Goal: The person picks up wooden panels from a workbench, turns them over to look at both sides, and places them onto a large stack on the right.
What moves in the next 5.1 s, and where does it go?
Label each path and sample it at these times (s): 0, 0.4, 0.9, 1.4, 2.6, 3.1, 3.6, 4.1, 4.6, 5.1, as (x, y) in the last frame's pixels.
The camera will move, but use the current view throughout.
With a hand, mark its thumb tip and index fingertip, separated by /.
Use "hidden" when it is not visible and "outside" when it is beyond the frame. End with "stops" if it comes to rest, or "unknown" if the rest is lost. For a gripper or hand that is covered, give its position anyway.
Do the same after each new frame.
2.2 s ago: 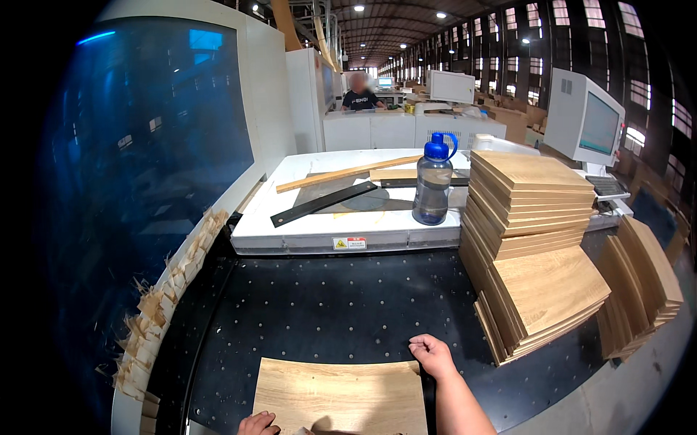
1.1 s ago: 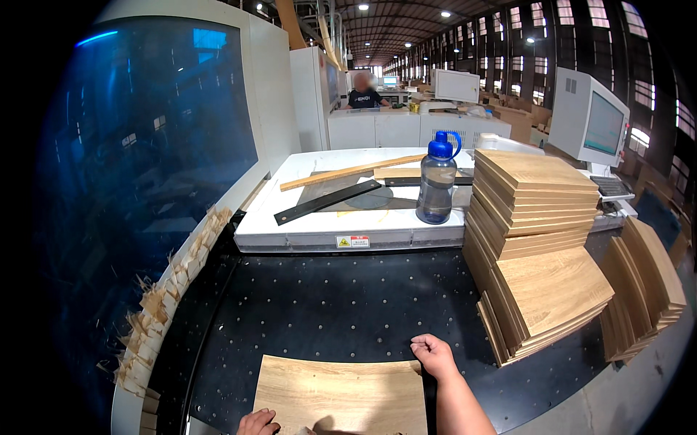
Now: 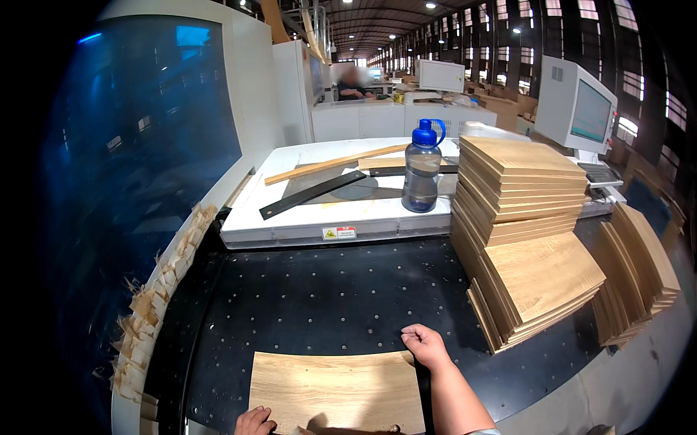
right hand: (403, 338)/(403, 332) (403, 338)/(402, 332) (403, 337)/(402, 332) (402, 337)/(400, 331) (401, 338)/(400, 332) (400, 338)/(399, 332) (399, 337)/(398, 331) (401, 337)/(400, 331) (408, 334)/(407, 329) (415, 329)/(415, 324)

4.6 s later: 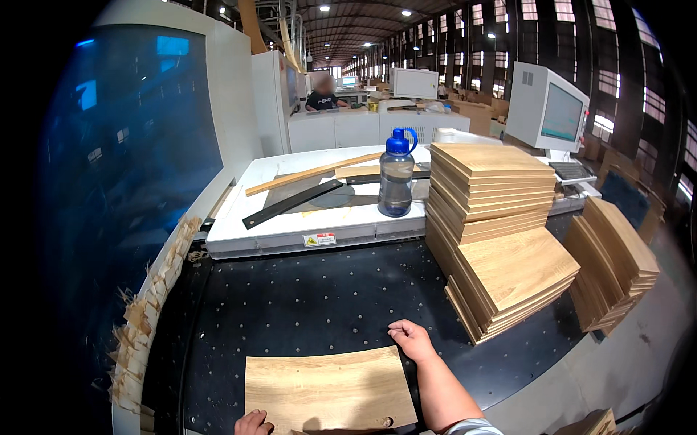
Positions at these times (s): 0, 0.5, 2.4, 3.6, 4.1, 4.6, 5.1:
plain wooden panel: (519, 265) (519, 265) (515, 285) (497, 320) (468, 344) (442, 338) (406, 335)
wooden panel with drilled holes: hidden hidden (304, 276) (313, 291) (314, 311) (311, 406) outside
left hand: outside/(269, 425) outside/(272, 423) (280, 395)/(275, 379) (280, 341)/(279, 325) (261, 338)/(260, 336) (248, 430)/(249, 428) (305, 397)/(312, 376)
right hand: (391, 332)/(389, 328) (397, 327)/(397, 322) (523, 325)/(518, 315) (518, 345)/(515, 326) (479, 390)/(487, 357) (458, 388)/(463, 352) (419, 383)/(422, 355)

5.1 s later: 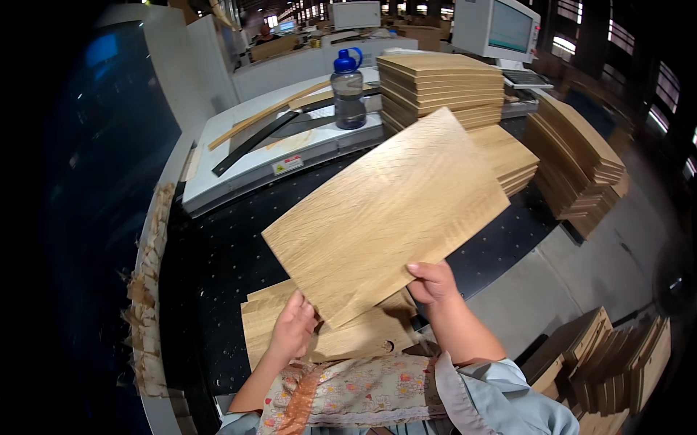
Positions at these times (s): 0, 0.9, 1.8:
plain wooden panel: (387, 214) (353, 219) (357, 243)
left hand: (310, 305)/(311, 285) (268, 308)/(274, 284) (289, 306)/(288, 287)
right hand: (410, 264)/(406, 238) (375, 265)/(370, 244) (434, 255)/(419, 225)

